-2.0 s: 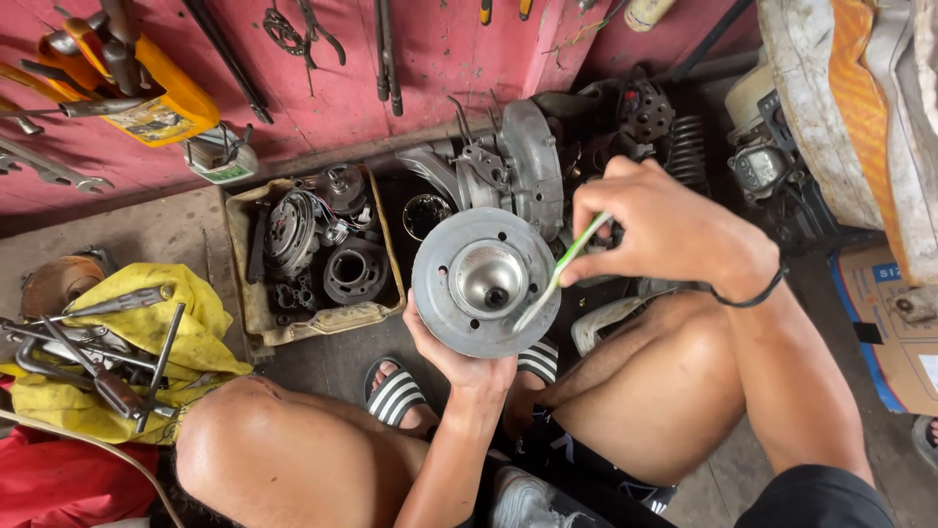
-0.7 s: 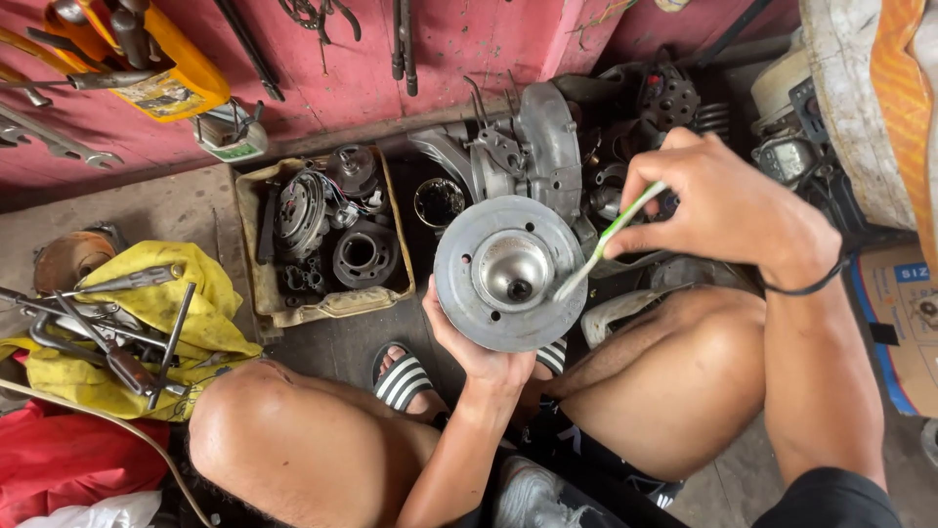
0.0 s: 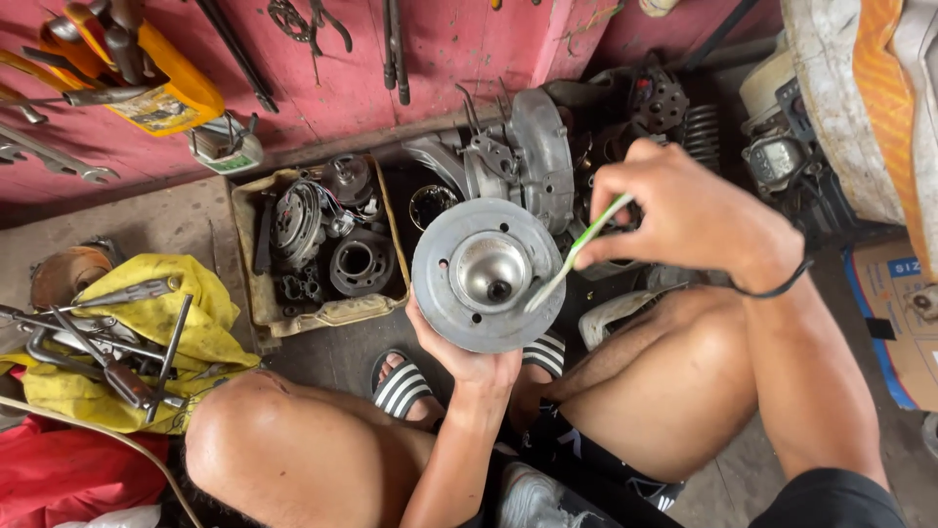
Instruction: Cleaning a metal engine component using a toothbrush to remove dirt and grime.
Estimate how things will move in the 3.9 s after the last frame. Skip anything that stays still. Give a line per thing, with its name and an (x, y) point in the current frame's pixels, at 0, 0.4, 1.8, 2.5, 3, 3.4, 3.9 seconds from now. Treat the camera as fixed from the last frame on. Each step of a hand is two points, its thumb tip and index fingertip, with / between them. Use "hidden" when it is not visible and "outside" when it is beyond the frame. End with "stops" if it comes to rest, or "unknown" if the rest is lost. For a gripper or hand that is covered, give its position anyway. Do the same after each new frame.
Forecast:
round finned metal cylinder head: (488, 274) (497, 266) (459, 218) (456, 228) (452, 232) (449, 228) (445, 225)
green and white toothbrush: (580, 246) (592, 232) (558, 210) (553, 264) (561, 251) (539, 265) (556, 271)
left hand: (415, 287)/(464, 242) (415, 283)/(462, 241) (384, 262)/(406, 213) (380, 274)/(402, 221) (377, 285)/(396, 228) (376, 282)/(397, 221) (376, 288)/(387, 233)
right hand: (581, 262)/(599, 224) (591, 256)/(607, 221) (567, 221)/(579, 205) (570, 276)/(580, 252) (575, 262)/(583, 245) (562, 277)/(568, 253) (571, 291)/(579, 272)

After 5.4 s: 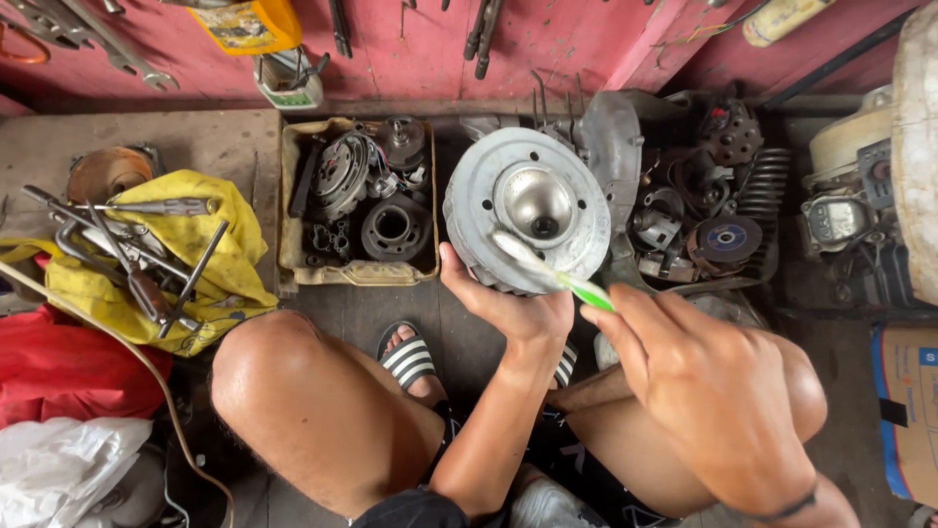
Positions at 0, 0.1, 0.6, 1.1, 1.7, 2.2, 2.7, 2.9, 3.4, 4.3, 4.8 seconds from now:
round finned metal cylinder head: (526, 210) (524, 213) (523, 219) (539, 266) (558, 271) (560, 273) (560, 274) (564, 277) (564, 275) (575, 276) (579, 278)
green and white toothbrush: (580, 290) (591, 312) (582, 269) (658, 186) (661, 198) (641, 209) (646, 201) (612, 250) (645, 211) (664, 202) (625, 250)
left hand: (443, 251)/(470, 199) (441, 255)/(468, 201) (438, 260)/(469, 200) (445, 260)/(499, 193) (478, 280)/(533, 210) (489, 290)/(532, 217) (490, 294)/(531, 219) (493, 295)/(534, 222) (495, 294)/(535, 220) (508, 298)/(546, 223) (513, 287)/(559, 219)
right hand: (600, 321)/(624, 315) (609, 338)/(647, 362) (611, 300)/(640, 303) (681, 192)/(680, 200) (693, 151)/(704, 183) (652, 170)/(676, 185) (666, 154)/(693, 171) (636, 181)/(664, 197) (659, 161)/(688, 177) (672, 157)/(695, 177) (646, 183)/(681, 194)

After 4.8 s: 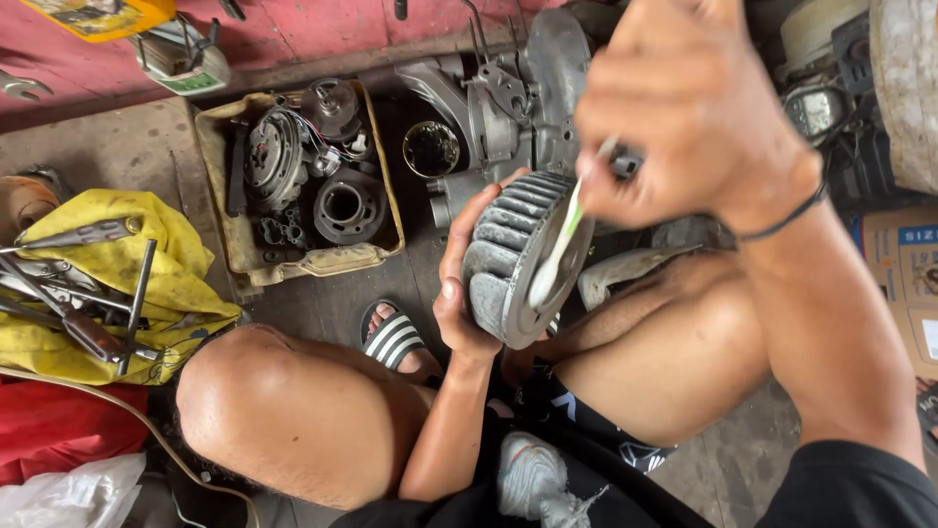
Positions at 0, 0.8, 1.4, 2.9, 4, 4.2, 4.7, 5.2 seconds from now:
round finned metal cylinder head: (528, 258) (528, 263) (521, 257) (485, 238) (484, 256) (506, 261) (507, 276) (512, 276)
green and white toothbrush: (575, 217) (572, 233) (589, 178) (601, 102) (602, 195) (569, 205) (614, 177) (607, 176)
left hand: (453, 284)/(497, 191) (457, 275)/(504, 190) (442, 277)/(486, 190) (390, 248)/(437, 179) (388, 248)/(452, 189) (402, 248)/(469, 188) (404, 288)/(470, 199) (409, 284)/(478, 197)
right hand: (585, 136)/(629, 140) (578, 160)/(622, 154) (601, 127)/(628, 135) (642, 133)/(668, 147) (660, 201)/(600, 172) (643, 197)/(583, 177) (677, 136)/(607, 154) (650, 131)/(597, 163)

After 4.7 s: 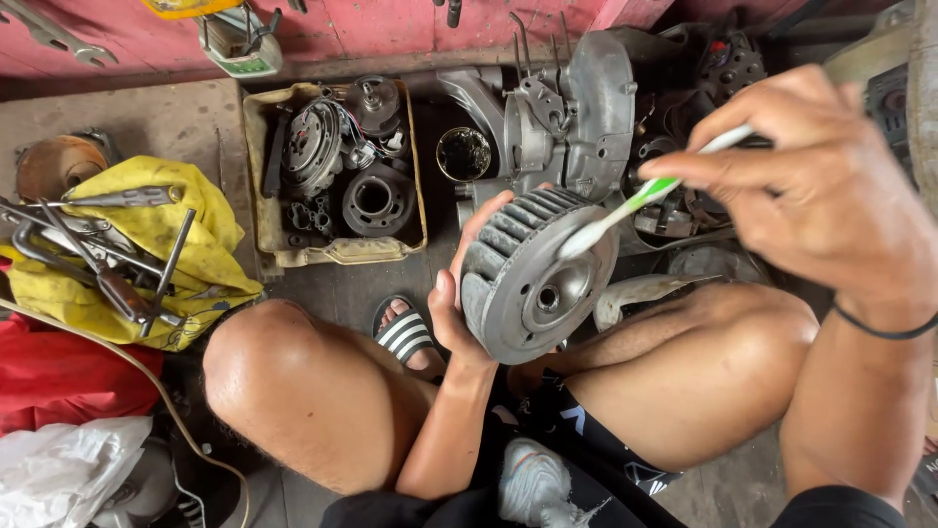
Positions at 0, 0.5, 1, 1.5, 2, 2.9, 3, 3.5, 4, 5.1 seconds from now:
round finned metal cylinder head: (539, 274) (543, 275) (548, 271) (538, 266) (512, 251) (510, 251) (509, 249) (495, 249) (490, 252) (499, 249)
green and white toothbrush: (651, 192) (645, 189) (623, 206) (622, 208) (610, 202) (605, 227) (598, 239) (567, 313) (586, 264) (594, 212)
left hand: (441, 273)/(511, 198) (446, 270)/(518, 197) (456, 257)/(528, 194) (442, 240)/(511, 188) (422, 234)/(488, 203) (422, 237)/(487, 205) (417, 241)/(475, 196) (406, 260)/(441, 193) (396, 256)/(438, 189) (409, 251)/(456, 188)
right hand: (716, 160)/(647, 169) (691, 152)/(638, 176) (694, 151)/(613, 188) (711, 159)/(620, 185) (670, 172)/(616, 189) (684, 217)/(607, 212) (679, 242)/(611, 224) (669, 378)/(593, 307) (671, 261)/(597, 255) (622, 228)/(604, 202)

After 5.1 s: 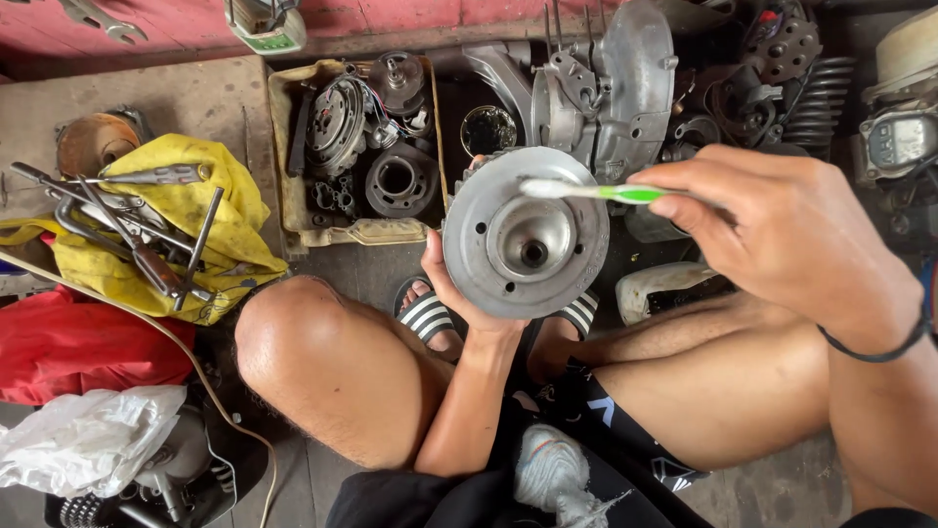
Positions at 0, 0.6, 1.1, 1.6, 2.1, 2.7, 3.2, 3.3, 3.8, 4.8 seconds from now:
round finned metal cylinder head: (525, 232) (548, 253) (544, 244) (567, 253) (594, 265) (603, 268) (598, 260) (595, 263) (593, 264) (538, 266)
green and white toothbrush: (627, 194) (647, 198) (635, 178) (644, 186) (629, 219) (630, 211) (646, 183) (614, 214) (652, 182) (598, 144)
left hand: (432, 232)/(481, 168) (447, 243)/(512, 186) (448, 238)/(527, 195) (475, 231)/(541, 178) (507, 228)/(579, 184) (522, 230)/(594, 188) (518, 228)/(590, 186) (516, 228)/(586, 186) (512, 226)/(580, 191) (528, 232)/(588, 207)
right hand: (658, 211)/(638, 183) (668, 211)/(656, 189) (660, 190)/(652, 197) (660, 178)/(668, 162) (612, 249)/(660, 191) (616, 238)/(668, 166) (613, 233)/(665, 164) (601, 250)/(648, 178) (617, 229)/(679, 162) (528, 234)/(616, 132)

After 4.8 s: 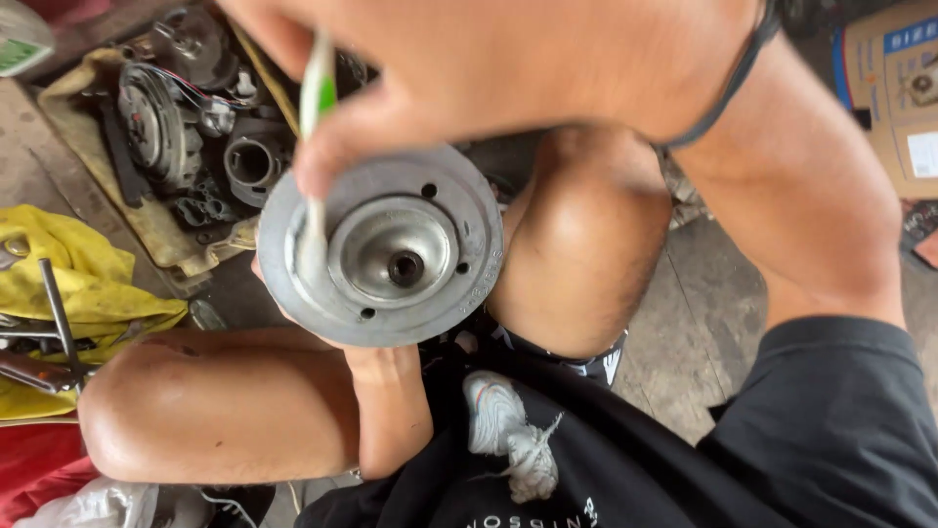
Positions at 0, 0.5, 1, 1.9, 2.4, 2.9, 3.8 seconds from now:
round finned metal cylinder head: (381, 245) (360, 236) (413, 225) (397, 263) (349, 250) (375, 247) (405, 240)
green and white toothbrush: (317, 106) (290, 69) (392, 35) (439, 156) (416, 133) (411, 131) (388, 160)
left hand: (351, 213)/(410, 155) (335, 207)/(394, 151) (305, 224)/(366, 182) (312, 283)/(355, 172) (284, 287)/(307, 174) (279, 268)/(327, 160) (287, 242)/(355, 156)
right hand: (303, 242)/(318, 86) (284, 183)/(297, 66) (387, 137)/(402, 33) (428, 198)/(448, 89) (411, 185)/(444, 83) (413, 180)/(420, 92) (384, 205)/(408, 104)

